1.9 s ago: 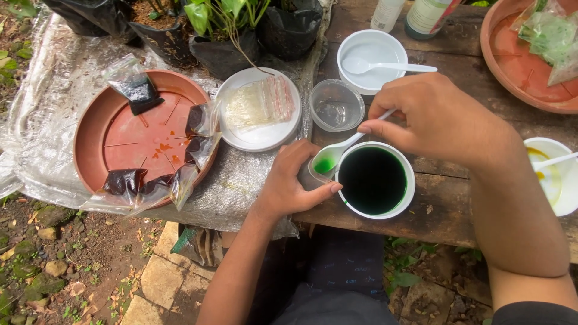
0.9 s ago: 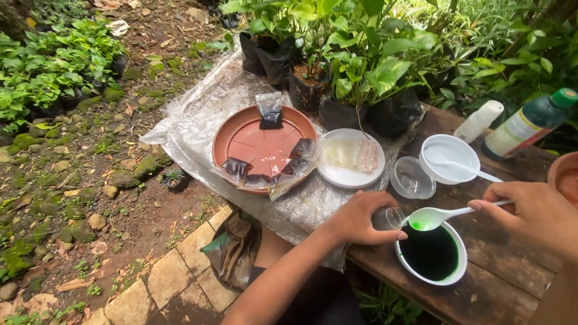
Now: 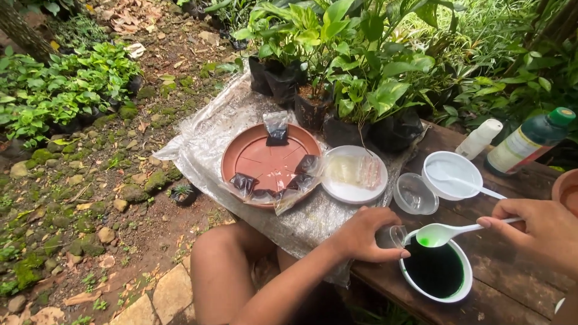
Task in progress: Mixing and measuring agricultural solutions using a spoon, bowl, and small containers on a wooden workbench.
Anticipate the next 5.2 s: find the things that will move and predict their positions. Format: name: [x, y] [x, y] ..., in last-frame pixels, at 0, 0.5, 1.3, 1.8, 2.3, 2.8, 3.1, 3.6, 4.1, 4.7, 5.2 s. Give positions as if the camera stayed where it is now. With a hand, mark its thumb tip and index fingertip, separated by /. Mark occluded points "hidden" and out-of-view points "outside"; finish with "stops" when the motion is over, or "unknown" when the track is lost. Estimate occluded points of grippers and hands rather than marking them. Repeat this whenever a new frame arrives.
white plastic spoon with green stain: [459, 230] [458, 230] [456, 246] [453, 246] [454, 247] [454, 247] [455, 248] stops
right hand: [479, 219]/[500, 235] [481, 222]/[501, 238] [473, 238]/[486, 256] [468, 238]/[480, 255] [467, 239]/[478, 255] [473, 240]/[481, 256] [473, 239]/[482, 255] [470, 243]/[482, 258] [469, 245]/[480, 260] [467, 246]/[482, 261] [471, 245]/[485, 262]

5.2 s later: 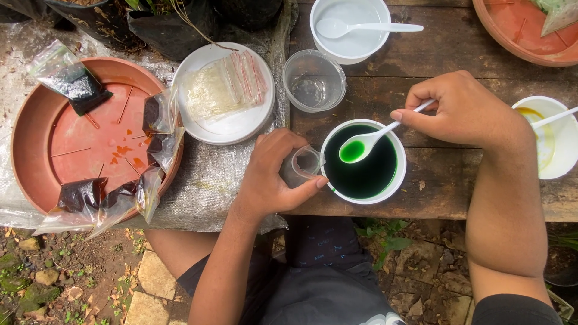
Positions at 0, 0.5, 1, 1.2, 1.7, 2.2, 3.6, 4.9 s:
white plastic spoon with green stain: [380, 133] [381, 130] [363, 139] [356, 143] [345, 146] [337, 149] [390, 143] [385, 145]
right hand: [394, 117]/[412, 129] [401, 112]/[412, 123] [379, 122]/[390, 130] [371, 128]/[385, 134] [354, 135]/[371, 137] [342, 143]/[359, 140] [402, 117]/[429, 133] [393, 125]/[412, 138]

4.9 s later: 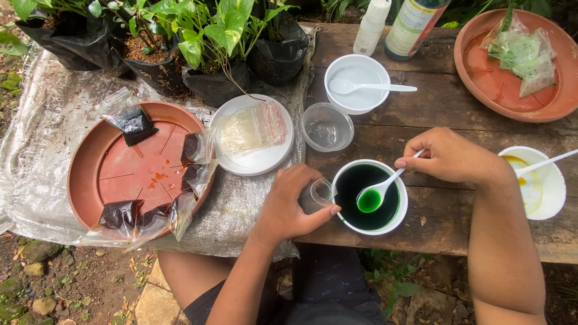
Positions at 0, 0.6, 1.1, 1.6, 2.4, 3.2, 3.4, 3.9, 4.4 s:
white plastic spoon with green stain: [388, 182] [386, 177] [386, 176] [386, 176] [374, 168] [350, 179] [348, 182] [347, 181] [351, 179]
right hand: [395, 166]/[412, 177] [396, 161]/[406, 169] [397, 159]/[406, 167] [397, 159]/[406, 166] [393, 151]/[403, 163] [361, 168]/[372, 175] [356, 173]/[365, 177] [356, 174]/[361, 174] [367, 166]/[376, 173]

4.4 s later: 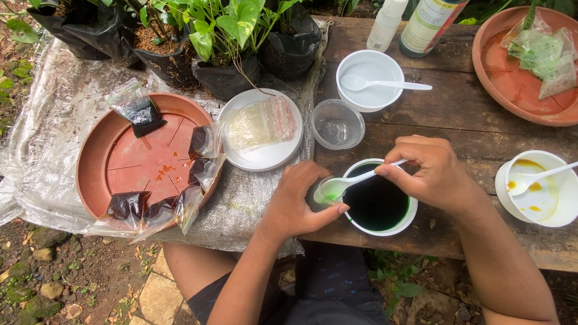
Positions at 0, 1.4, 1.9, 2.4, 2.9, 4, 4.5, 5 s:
white plastic spoon with green stain: [360, 178] [397, 191] [395, 190] [395, 189] [394, 189] [393, 185] [393, 182] [385, 168]
right hand: [377, 165]/[386, 172] [406, 172]/[429, 188] [405, 172]/[431, 185] [404, 173]/[421, 185] [404, 171]/[417, 184] [403, 170]/[421, 181] [404, 165]/[424, 176] [406, 150]/[422, 166]

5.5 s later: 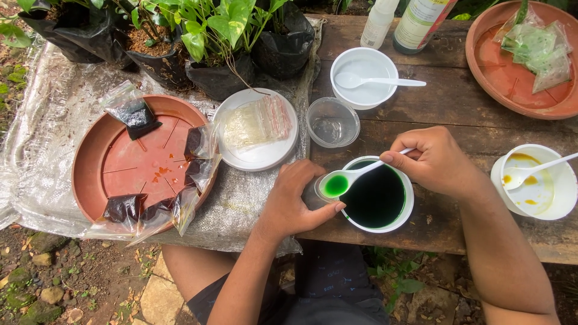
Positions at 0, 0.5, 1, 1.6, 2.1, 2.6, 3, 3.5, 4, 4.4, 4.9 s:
white plastic spoon with green stain: [364, 171] [355, 174] [350, 175] [352, 176] [370, 169] [394, 185] stops
right hand: [382, 157]/[396, 167] [366, 161]/[377, 170] [366, 161]/[370, 167] [368, 162]/[372, 171] [394, 153]/[403, 165] [406, 164]/[435, 177] [403, 165]/[437, 175] [404, 167]/[432, 178] [405, 167]/[431, 180] [405, 167]/[427, 181] [404, 164]/[429, 176]

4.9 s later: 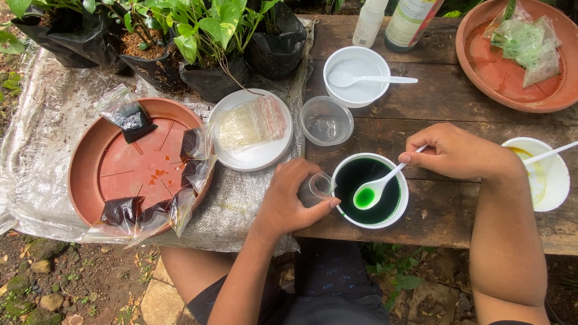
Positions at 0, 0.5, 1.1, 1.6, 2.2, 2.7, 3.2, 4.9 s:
white plastic spoon with green stain: [387, 179] [378, 162] [353, 169] [349, 172] [349, 173] [384, 167] [389, 186] [376, 192]
small clear measuring cup: [319, 187] [319, 188] [319, 187] [319, 188] [317, 187] [277, 188] [273, 189] [313, 178]
left hand: [339, 201]/[322, 183] [339, 202]/[322, 182] [339, 200]/[323, 183] [342, 204]/[323, 179] [341, 202]/[322, 180] [290, 193]/[294, 180] [295, 193]/[289, 183] [331, 189]/[317, 165]
right hand: [398, 160]/[423, 171] [400, 143]/[418, 160] [375, 153]/[391, 165] [366, 156]/[372, 167] [369, 156]/[371, 162] [404, 148]/[419, 164] [396, 172]/[394, 175] unknown

